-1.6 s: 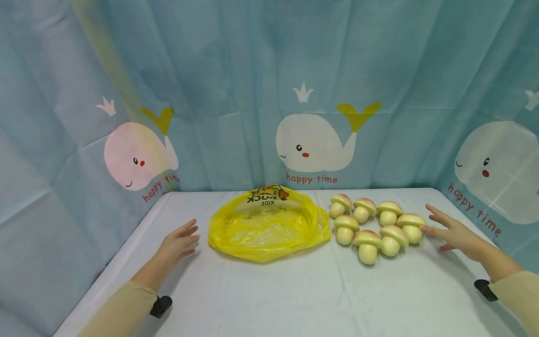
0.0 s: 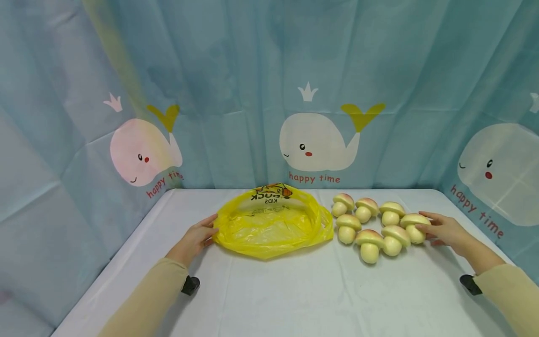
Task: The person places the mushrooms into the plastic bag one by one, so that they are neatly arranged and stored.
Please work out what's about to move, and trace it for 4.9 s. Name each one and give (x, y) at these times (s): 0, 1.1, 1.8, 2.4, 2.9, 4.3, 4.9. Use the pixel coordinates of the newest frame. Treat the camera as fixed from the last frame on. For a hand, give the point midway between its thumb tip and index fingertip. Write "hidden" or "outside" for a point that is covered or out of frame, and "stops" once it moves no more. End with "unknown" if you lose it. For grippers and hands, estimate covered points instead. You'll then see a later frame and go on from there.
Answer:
cream toy mushroom with pink cap: (415, 227) (410, 210) (381, 205) (355, 204) (333, 202) (315, 198) (300, 197)
right hand: (418, 220) (413, 201) (382, 196) (352, 196) (332, 195) (309, 195) (293, 199)

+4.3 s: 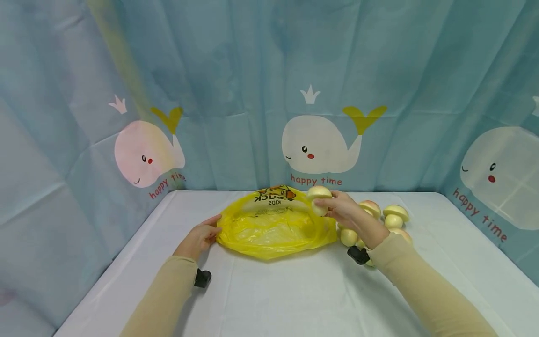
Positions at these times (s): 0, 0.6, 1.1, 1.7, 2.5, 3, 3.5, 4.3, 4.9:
cream toy mushroom with pink cap: (319, 199) (304, 199) (284, 199) (275, 200) (257, 209) stops
right hand: (313, 197) (296, 201) (278, 203) (270, 202) (254, 214) (254, 220) (255, 220) (255, 221) (267, 215)

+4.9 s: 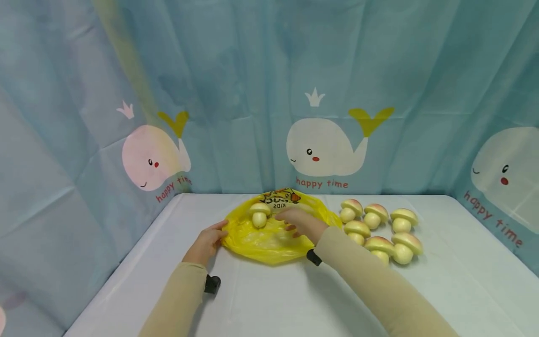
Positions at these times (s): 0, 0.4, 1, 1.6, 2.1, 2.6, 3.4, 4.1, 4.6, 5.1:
right hand: (271, 218) (287, 212) (303, 208) (324, 205) (347, 197) (368, 190) (390, 190) (403, 199) (405, 206) (407, 211)

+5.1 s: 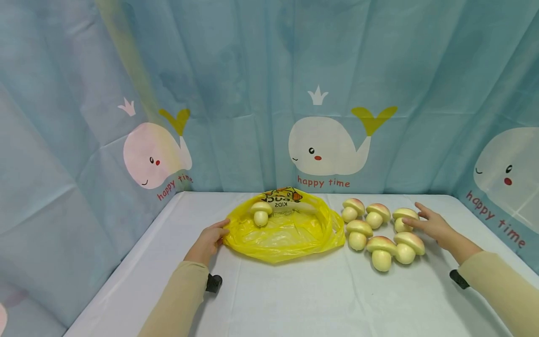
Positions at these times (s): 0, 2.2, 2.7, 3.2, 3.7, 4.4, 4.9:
cream toy mushroom with pink cap: (405, 220) (424, 214) (405, 209) (386, 209) (370, 207) (349, 209) (337, 209)
right hand: (409, 211) (417, 217) (399, 208) (378, 203) (363, 207) (341, 214) (329, 215)

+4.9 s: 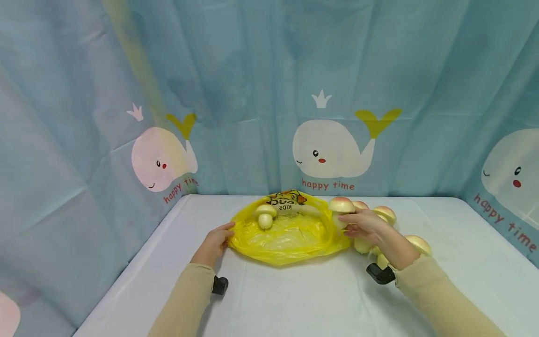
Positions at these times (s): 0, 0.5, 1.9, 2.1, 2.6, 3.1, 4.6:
cream toy mushroom with pink cap: (341, 211) (328, 212) (296, 209) (293, 209) (290, 212) stops
right hand: (333, 218) (320, 217) (291, 213) (289, 213) (286, 215) (287, 219) (296, 215)

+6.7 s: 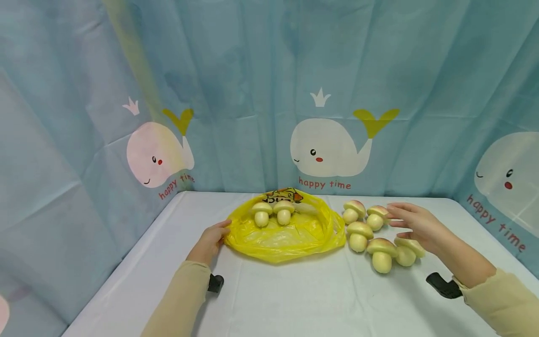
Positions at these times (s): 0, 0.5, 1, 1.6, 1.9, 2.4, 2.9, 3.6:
cream toy mushroom with pink cap: (408, 250) (408, 250) (408, 250) (408, 249) (410, 247) (418, 231) (413, 221) (399, 215)
right hand: (386, 207) (404, 212) (407, 232) (406, 243) (409, 241) (421, 223) (410, 213) (392, 211)

